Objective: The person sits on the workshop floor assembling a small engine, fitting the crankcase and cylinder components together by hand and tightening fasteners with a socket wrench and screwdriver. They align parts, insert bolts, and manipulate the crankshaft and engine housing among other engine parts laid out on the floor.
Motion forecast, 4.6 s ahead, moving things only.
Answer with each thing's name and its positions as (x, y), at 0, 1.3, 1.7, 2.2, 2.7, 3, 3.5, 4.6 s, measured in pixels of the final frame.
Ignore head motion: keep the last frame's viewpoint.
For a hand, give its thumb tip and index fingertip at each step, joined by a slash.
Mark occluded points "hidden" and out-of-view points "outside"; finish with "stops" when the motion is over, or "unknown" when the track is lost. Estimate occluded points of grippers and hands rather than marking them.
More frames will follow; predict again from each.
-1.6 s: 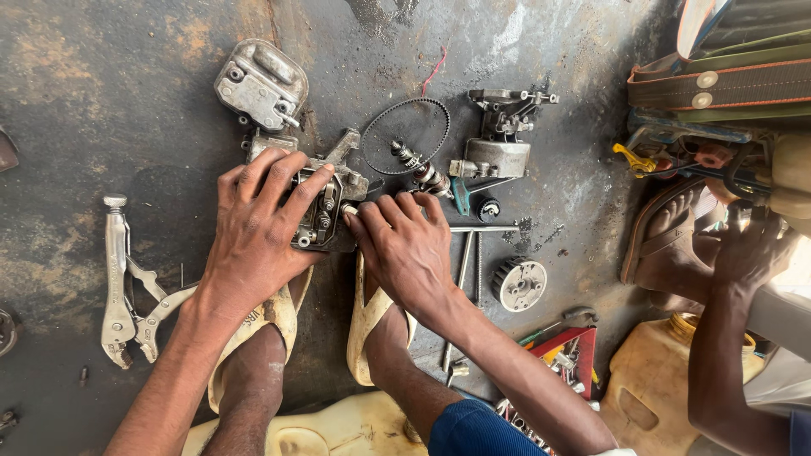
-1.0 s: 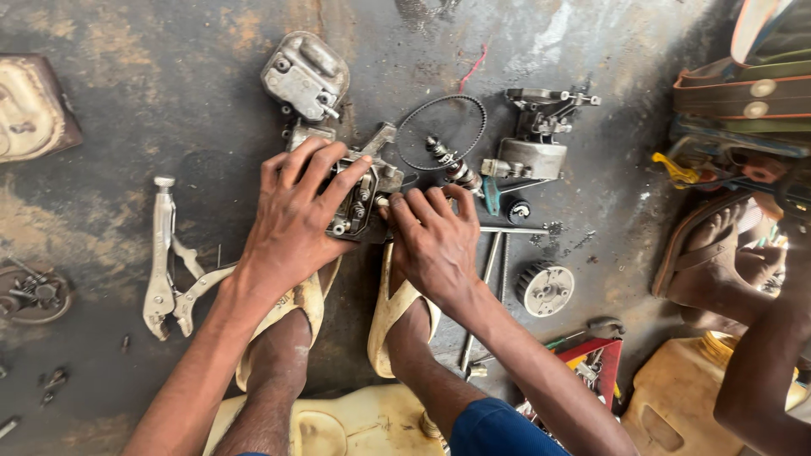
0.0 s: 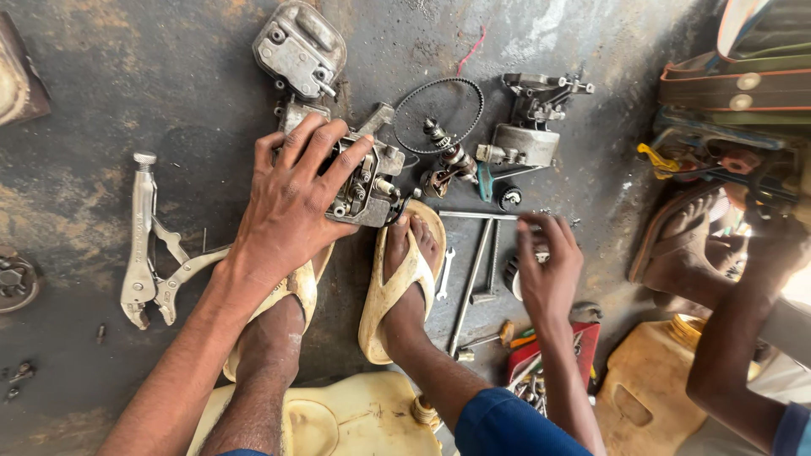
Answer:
socket wrench with rebar handle: (492, 260) (441, 222) (410, 194) (414, 198) (415, 210) (428, 213) (414, 197) (423, 211)
left hand: (359, 227)/(370, 140) (370, 220)/(368, 137) (373, 224)/(370, 136) (377, 224)/(373, 135) (362, 229)/(369, 144) (365, 230)/(368, 147) (365, 226)/(370, 145) (379, 238)/(364, 128)
right hand: (518, 227)/(520, 219) (422, 228)/(429, 202) (402, 210)/(389, 183) (390, 207)/(398, 174) (389, 207)/(405, 186) (424, 212)/(420, 188) (419, 212)/(416, 190) (417, 215)/(435, 227)

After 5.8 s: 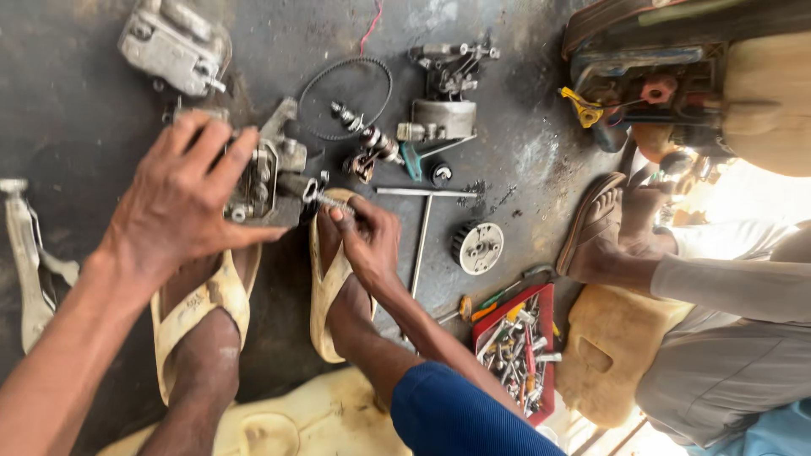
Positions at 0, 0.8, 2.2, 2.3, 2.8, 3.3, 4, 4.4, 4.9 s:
small engine block with finned cylinder: (247, 165) (235, 162) (200, 165) (215, 165) (229, 163) stops
socket wrench with rebar handle: (332, 204) (361, 217) hidden hidden (298, 170) (331, 156) (347, 149) (346, 150) (353, 177)
left hand: (279, 236)/(248, 125) (279, 232)/(249, 129) (280, 229)/(246, 147) (280, 230)/(246, 148) (291, 234)/(253, 131) (303, 212)/(257, 133) (304, 209)/(264, 132) (305, 209)/(264, 132) (310, 220)/(264, 133)
right hand: (326, 201)/(342, 209) (369, 211)/(391, 225) (250, 160)/(266, 169) (227, 135)/(252, 145) (286, 100)/(270, 94) (314, 74)/(336, 82) (343, 186)/(338, 150) (349, 178)/(341, 150) (353, 202)/(362, 173)

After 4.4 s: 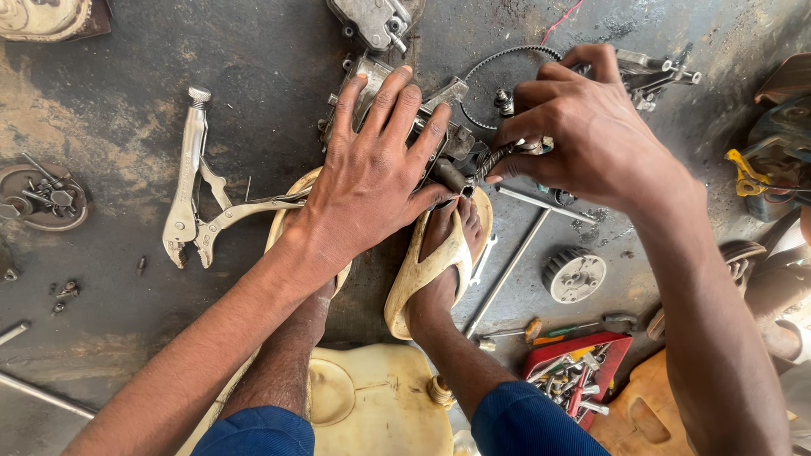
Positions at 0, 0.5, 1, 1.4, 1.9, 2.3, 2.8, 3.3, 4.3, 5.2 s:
small engine block with finned cylinder: (399, 124) (397, 124) (393, 122) (392, 121) (375, 115) (374, 115) (370, 116) (378, 120) (387, 124) (384, 122)
socket wrench with rebar handle: (512, 148) (518, 182) (522, 180) (475, 174) (460, 154) (446, 136) (427, 112) (424, 121) (562, 132) (525, 140)
left hand: (449, 196)/(441, 108) (450, 208)/(441, 109) (448, 203)/(440, 108) (447, 207)/(442, 107) (452, 200)/(434, 133) (460, 184)/(436, 100) (449, 173)/(424, 113) (459, 205)/(436, 109) (453, 204)/(438, 105) (450, 205)/(440, 108)
right hand: (504, 178)/(505, 146) (509, 207)/(528, 179) (514, 209)/(532, 207) (496, 174)/(514, 184) (477, 171)/(504, 181) (460, 166)/(488, 180) (440, 158)/(457, 161) (443, 172)/(456, 156) (530, 158)/(529, 165) (496, 150)/(499, 153)

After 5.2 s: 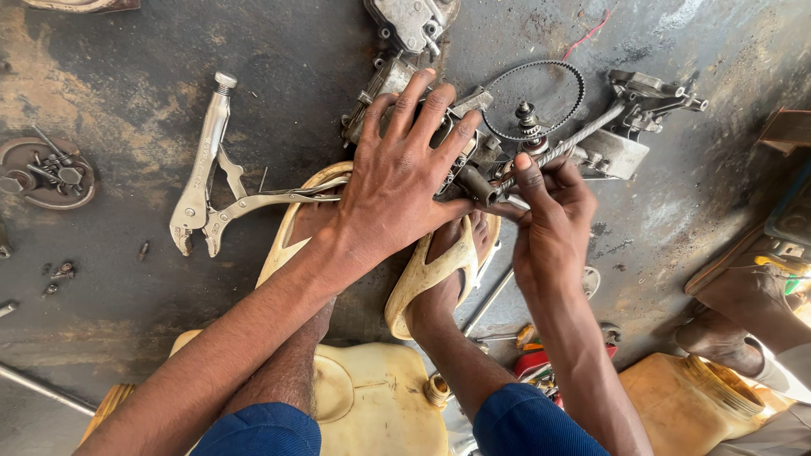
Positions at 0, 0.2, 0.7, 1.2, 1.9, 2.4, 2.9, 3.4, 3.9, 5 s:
socket wrench with rebar handle: (553, 153) (544, 166) (537, 172) (536, 167) (583, 148) (564, 137) (531, 121) (476, 127) (479, 126) (539, 118)
left hand: (471, 210)/(473, 115) (468, 211)/(472, 115) (471, 215)/(474, 113) (487, 211)/(474, 122) (469, 214)/(475, 119) (468, 220)/(474, 119) (468, 217)/(474, 118) (471, 211)/(470, 119) (476, 212)/(466, 115) (487, 219)/(469, 117)
right hand: (523, 160)/(525, 163) (527, 165)/(524, 165) (519, 168)/(519, 169) (520, 165)/(521, 165) (551, 162)/(548, 163) (519, 168)/(528, 167) (494, 155)/(504, 146) (464, 172)/(470, 141) (467, 168)/(485, 150) (496, 149)/(522, 156)

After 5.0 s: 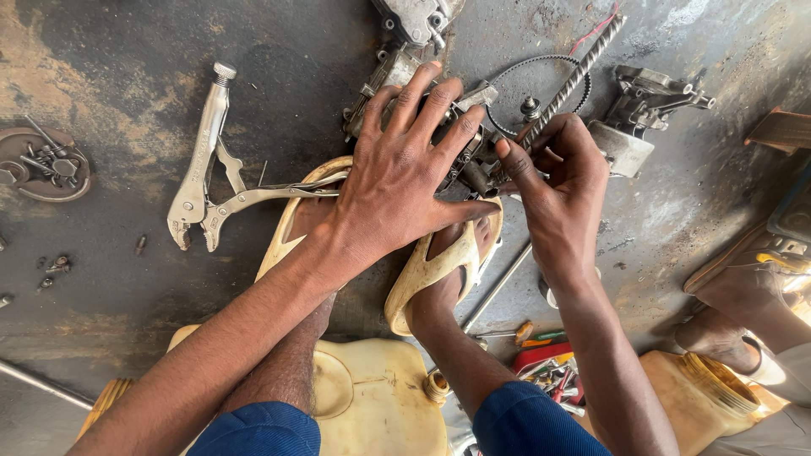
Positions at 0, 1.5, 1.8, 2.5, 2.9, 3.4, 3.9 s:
small engine block with finned cylinder: (417, 118) (409, 118) (412, 119) (410, 147) (413, 115) (411, 172) (410, 184)
socket wrench with rebar handle: (547, 114) hidden (514, 156) (469, 254) (483, 221) hidden hidden
left hand: (491, 217)/(476, 112) (482, 204)/(471, 140) (482, 204)/(476, 136) (400, 237)/(454, 208) (449, 218)/(463, 187) (461, 230)/(509, 205) (450, 212)/(511, 158)

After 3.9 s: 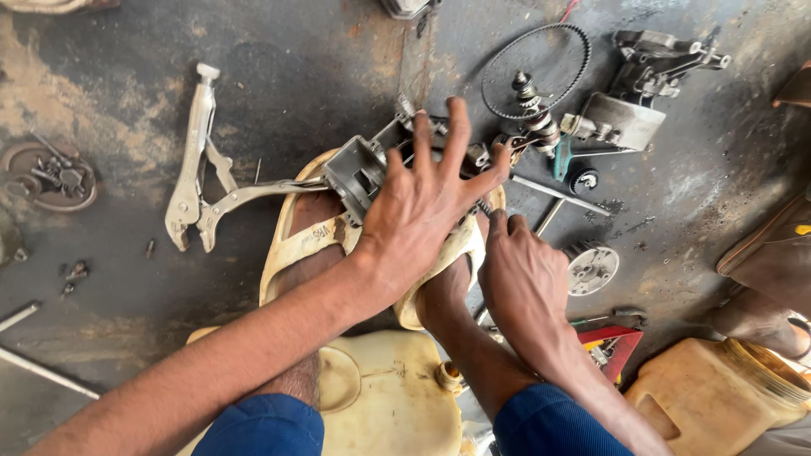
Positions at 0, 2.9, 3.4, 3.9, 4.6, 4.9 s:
small engine block with finned cylinder: (399, 171) hidden (344, 87) (330, 86) (344, 109) (386, 110)
socket wrench with rebar handle: hidden hidden (378, 35) outside (525, 280) (519, 275)
white spark plug: hidden hidden hidden hidden (427, 166) (436, 179)
left hand: (443, 197)/(499, 136) (404, 148)/(371, 30) (407, 126)/(381, 25) (413, 183)/(373, 57) (391, 177)/(403, 119) (389, 199)/(429, 136)
right hand: (501, 253)/(507, 226) (139, 46)/outside (398, 101)/(411, 71) (415, 74)/(438, 60) (513, 296)/(519, 295) (509, 291)/(519, 286)

